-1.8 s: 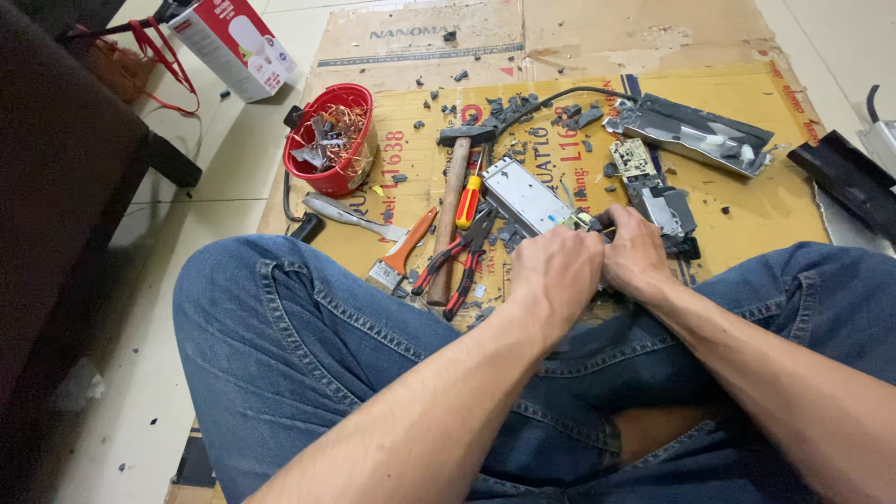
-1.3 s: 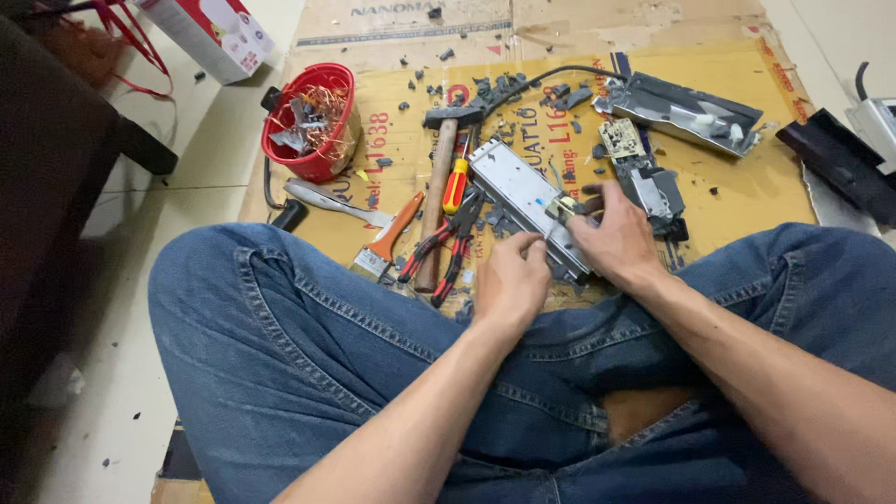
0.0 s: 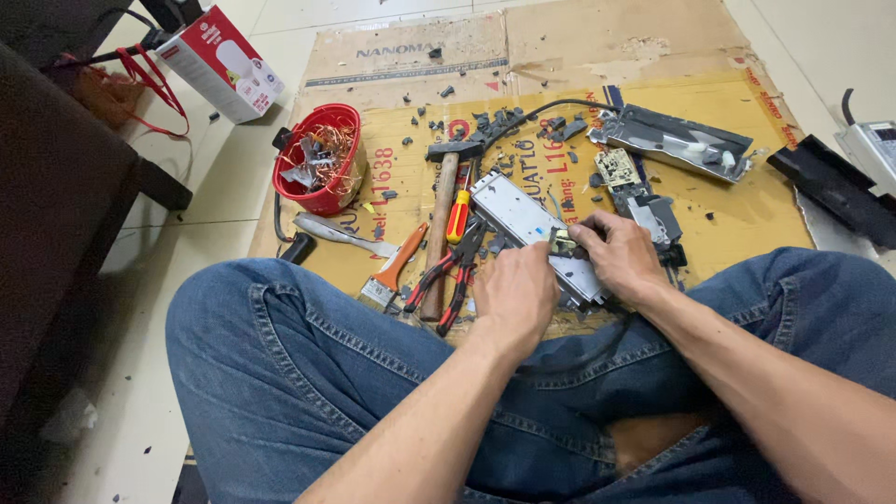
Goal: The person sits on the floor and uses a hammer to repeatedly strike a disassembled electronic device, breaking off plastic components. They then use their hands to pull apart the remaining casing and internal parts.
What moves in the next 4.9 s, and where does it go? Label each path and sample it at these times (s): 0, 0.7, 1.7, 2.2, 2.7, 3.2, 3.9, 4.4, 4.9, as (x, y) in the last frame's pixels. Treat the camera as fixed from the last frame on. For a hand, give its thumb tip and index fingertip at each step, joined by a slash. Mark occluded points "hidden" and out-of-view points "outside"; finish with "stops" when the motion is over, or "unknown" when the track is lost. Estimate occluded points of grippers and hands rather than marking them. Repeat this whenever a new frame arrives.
wooden-handled hammer: (442, 211) (442, 211) (442, 211) (441, 204) (429, 192) (486, 204) (529, 218) (520, 199) (522, 188)
amber-handled screwdriver: (546, 246) (535, 244) (551, 211) (575, 184) (568, 188) (563, 180) (564, 187) (565, 191) (573, 191)
small gray-coated transformer: (571, 239) (565, 242) (552, 231) (559, 237) (556, 242) (555, 244) hidden hidden hidden
left hand: (536, 265)/(547, 262) (528, 253)/(541, 255) (573, 224)/(560, 220) (443, 246)/(428, 230) (449, 208)/(432, 220) (520, 199)/(517, 243) (531, 246)/(514, 263) (524, 248)/(495, 273) (529, 224)/(510, 241)
right hand: (575, 229)/(573, 234) (557, 245)/(558, 230) (549, 241)/(553, 237) (550, 220)/(566, 225) (550, 222)/(563, 226) (548, 222)/(566, 222) (556, 224)/(563, 220) (552, 227)/(561, 229) (553, 227)/(573, 233)

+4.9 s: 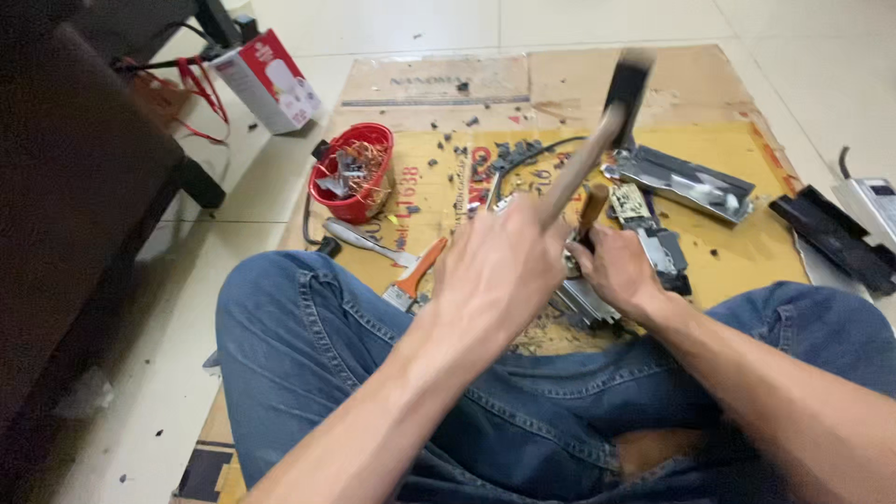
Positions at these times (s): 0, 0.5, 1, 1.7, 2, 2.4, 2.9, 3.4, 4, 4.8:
wooden-handled hammer: (560, 193) (558, 158) (568, 212) (571, 164) (608, 151) (629, 160) (559, 169) (487, 237) (493, 243) (493, 243)
amber-handled screwdriver: (589, 214) (593, 217) (608, 219) (613, 228) (619, 212) (619, 228) (619, 249) (587, 297) (564, 277) hidden
left hand: (563, 225)/(540, 244) (562, 194)/(536, 201) (566, 239)/(539, 260) (570, 209)/(545, 215) (607, 182)/(583, 196) (637, 207)/(597, 211) (553, 210)/(551, 207) (587, 241)/(545, 250) (557, 288)/(554, 307) (558, 278)/(547, 288)
right hand: (569, 246)/(587, 253) (574, 247)/(594, 254) (584, 246)/(605, 258) (586, 257)/(604, 259) (598, 252)/(605, 255) (607, 253)/(618, 270) (598, 272)/(610, 258) (597, 285)/(602, 270) (572, 287)/(592, 278) (580, 294)/(584, 269)

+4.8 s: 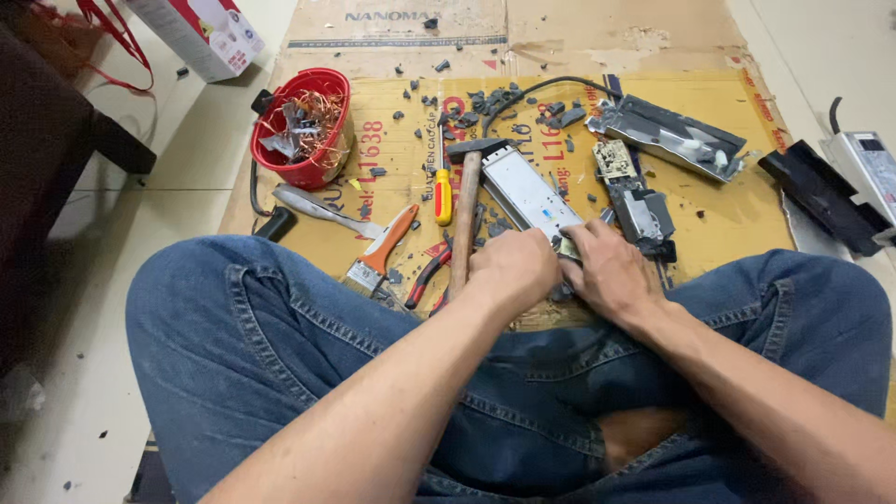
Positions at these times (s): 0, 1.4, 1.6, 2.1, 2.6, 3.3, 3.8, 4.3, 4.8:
small gray-coated transformer: (568, 248) (563, 260) (565, 266) (569, 261) (572, 244) (536, 282) (525, 286) (545, 272) (545, 273)
pale yellow component fragment: hidden hidden hidden hidden (548, 238) hidden hidden (522, 268) (528, 260)
left hand: (541, 254)/(529, 263) (553, 253)/(535, 267) (562, 256)/(552, 272) (557, 251)/(558, 266) (535, 232)/(537, 243) (549, 257)/(528, 277) (516, 270)/(507, 274) (513, 258)/(515, 270) (515, 243)/(511, 254)
right hand: (562, 267)/(568, 240) (557, 260)/(541, 251) (551, 235)/(554, 254) (568, 230)/(560, 247) (588, 221)/(549, 246) (526, 255)/(525, 272) (517, 270)/(518, 275) (556, 255)/(553, 259) (538, 254)/(535, 277)

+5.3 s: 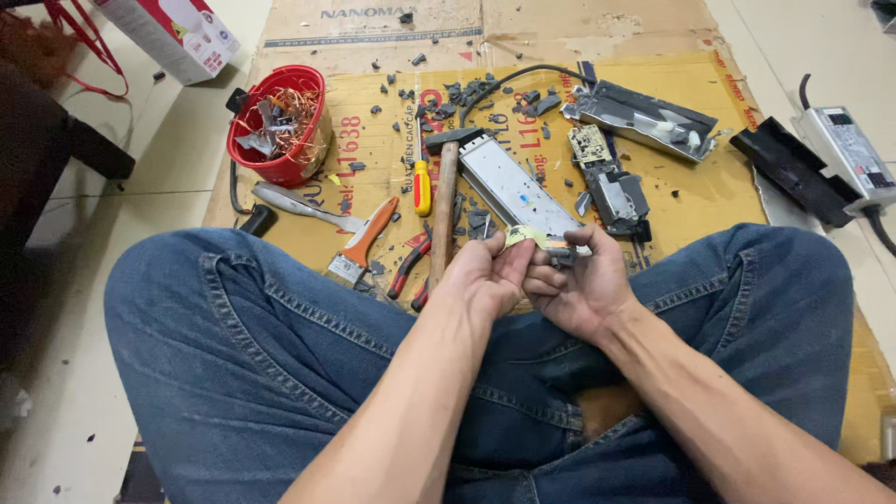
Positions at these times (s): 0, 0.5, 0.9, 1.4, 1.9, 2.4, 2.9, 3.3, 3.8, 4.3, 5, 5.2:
small gray-coated transformer: (557, 249) (557, 250) (545, 241) (516, 265) (520, 259) (506, 269) stops
pale yellow component fragment: (519, 237) (466, 220) (517, 110) (509, 104) stops
left hand: (499, 231)/(510, 242) (452, 211)/(449, 219) (546, 256)/(536, 225) (505, 264)/(505, 248) (509, 258)/(501, 249) (496, 262)/(497, 269) (498, 260)/(494, 270) (500, 243)/(505, 296) (491, 251)/(501, 301) (485, 253)/(502, 290) (497, 243)/(504, 284) (492, 251)/(506, 286)
right hand: (567, 232)/(550, 248) (562, 221)/(544, 254) (559, 215)/(528, 252) (505, 231)/(508, 274) (513, 228)/(507, 280) (495, 240)/(517, 285) (497, 233)/(522, 281) (498, 239)/(527, 285) (493, 244)/(522, 286) (494, 241)/(525, 287) (504, 243)/(496, 286) (500, 248)/(503, 260)

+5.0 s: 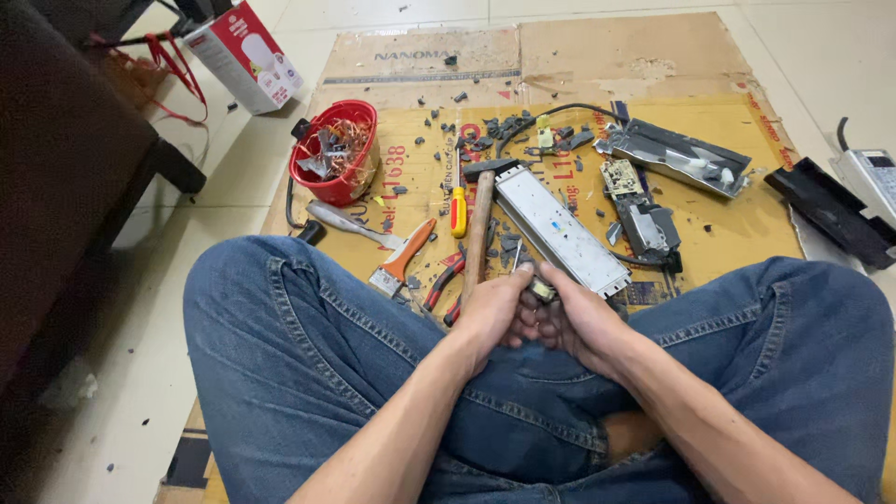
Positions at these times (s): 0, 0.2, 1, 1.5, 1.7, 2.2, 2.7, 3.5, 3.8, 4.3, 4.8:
amber-handled screwdriver: (515, 260) (515, 260) (515, 260) (515, 260) (515, 260) (515, 260) (513, 272) (509, 261) (537, 253) (574, 245) (569, 243)
small gray-coated transformer: (540, 290) (540, 291) (541, 289) (534, 287) (549, 263) (597, 254) (592, 237) (592, 244) stops
left hand: (531, 264)/(536, 304) (525, 273)/(537, 307) (535, 283)/(521, 300) (516, 286)/(517, 309) (524, 271)/(511, 285) (476, 269)/(484, 268) (517, 316)/(517, 308) (518, 276)/(514, 277) (545, 259)/(538, 258) (559, 242)/(565, 250) (555, 245)/(560, 256)
right hand: (538, 264)/(528, 305) (533, 269)/(535, 282) (524, 285)/(528, 295) (523, 294)/(524, 298) (537, 266)/(547, 260) (602, 241)/(606, 240) (591, 254)/(596, 224) (593, 265)/(606, 239) (596, 261)/(603, 238) (592, 259)/(605, 237) (595, 261)/(609, 254)

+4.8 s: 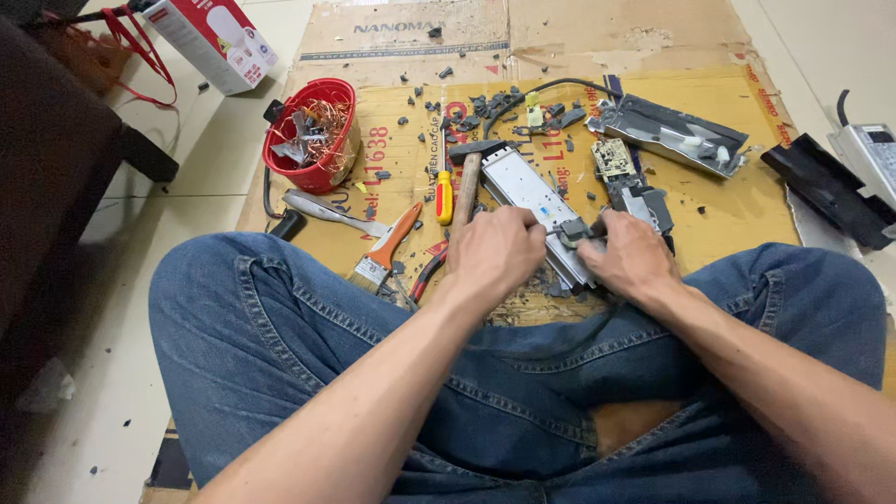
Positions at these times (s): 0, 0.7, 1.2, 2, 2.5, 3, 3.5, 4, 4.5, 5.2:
amber-handled screwdriver: (550, 234) (569, 238) (564, 238) (518, 242) (537, 256) (570, 251) (567, 242) (557, 230) (570, 237) (583, 241)
left hand: (540, 232)/(545, 243) (547, 228)/(548, 233) (540, 233)/(540, 240) (518, 244)/(516, 250) (528, 244)/(527, 258) (555, 251)/(554, 249) (545, 240)/(542, 238) (538, 232)/(531, 239) (550, 233)/(546, 238) (545, 226)/(546, 236)
right hand: (583, 245)/(598, 237) (570, 246)/(587, 226) (579, 260)/(576, 216) (567, 235)/(585, 242) (587, 228)/(594, 228) (587, 249)/(584, 230) (573, 251)/(585, 224) (584, 252)/(583, 219) (581, 258)/(593, 236) (580, 252)/(591, 231)

